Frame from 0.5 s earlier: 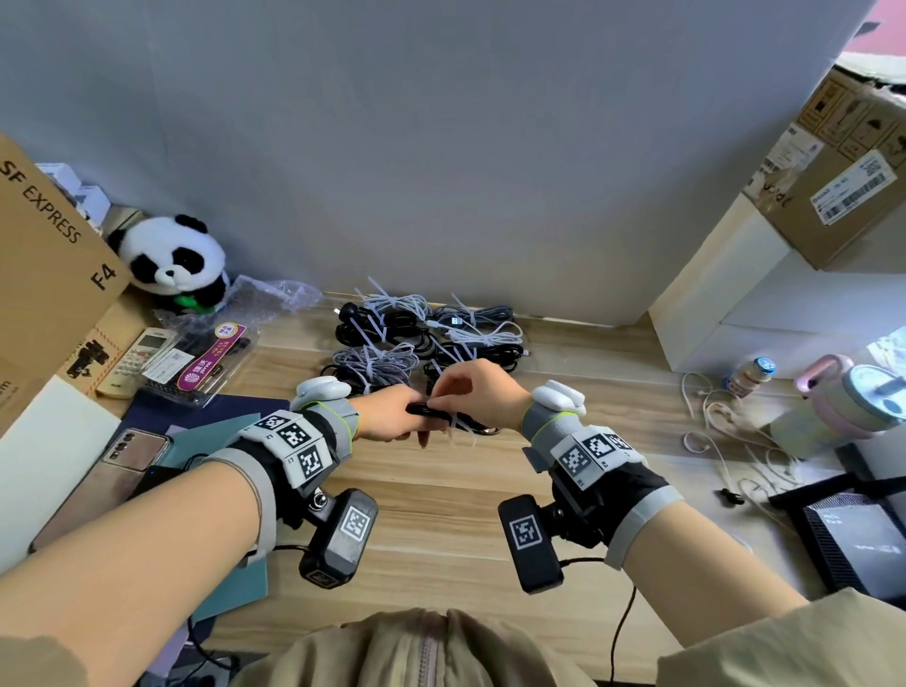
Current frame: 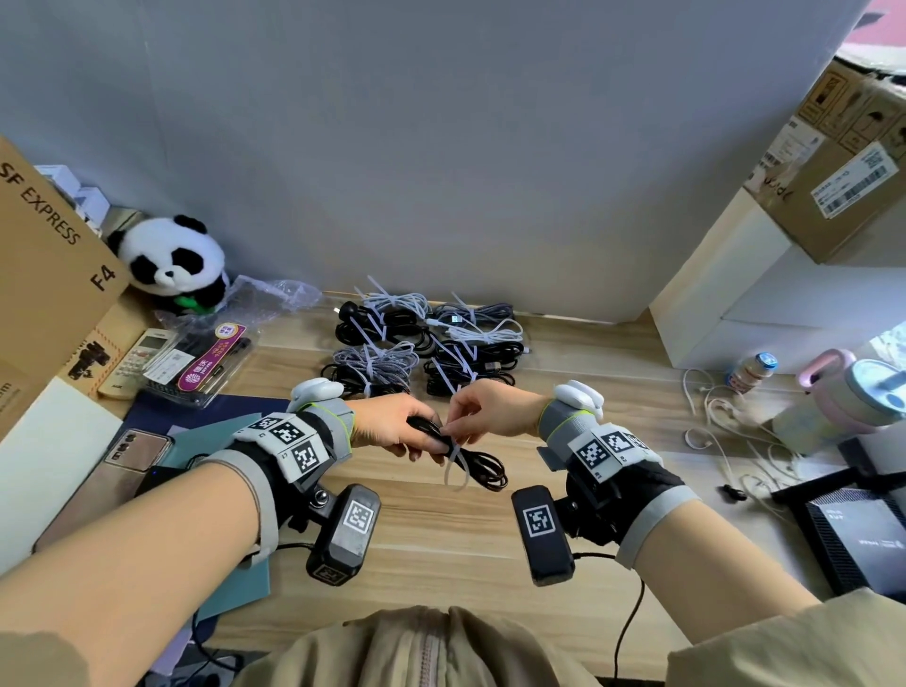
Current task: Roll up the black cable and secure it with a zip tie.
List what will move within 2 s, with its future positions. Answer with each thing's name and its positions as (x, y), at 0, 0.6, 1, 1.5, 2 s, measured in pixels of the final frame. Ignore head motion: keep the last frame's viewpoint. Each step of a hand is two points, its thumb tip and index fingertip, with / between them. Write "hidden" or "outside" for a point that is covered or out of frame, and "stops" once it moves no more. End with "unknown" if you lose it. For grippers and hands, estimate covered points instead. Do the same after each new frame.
coiled black cable with white zip tie: (457, 453) (461, 439) (455, 415) (459, 411) (458, 408)
left hand: (444, 450)/(446, 447) (440, 434)/(450, 431) (440, 419)/(450, 406) (426, 402)/(427, 399) (433, 399)/(425, 395)
right hand: (440, 429)/(450, 429) (473, 374)/(475, 391) (471, 402)/(473, 421) (488, 410)/(484, 419) (481, 400)/(483, 402)

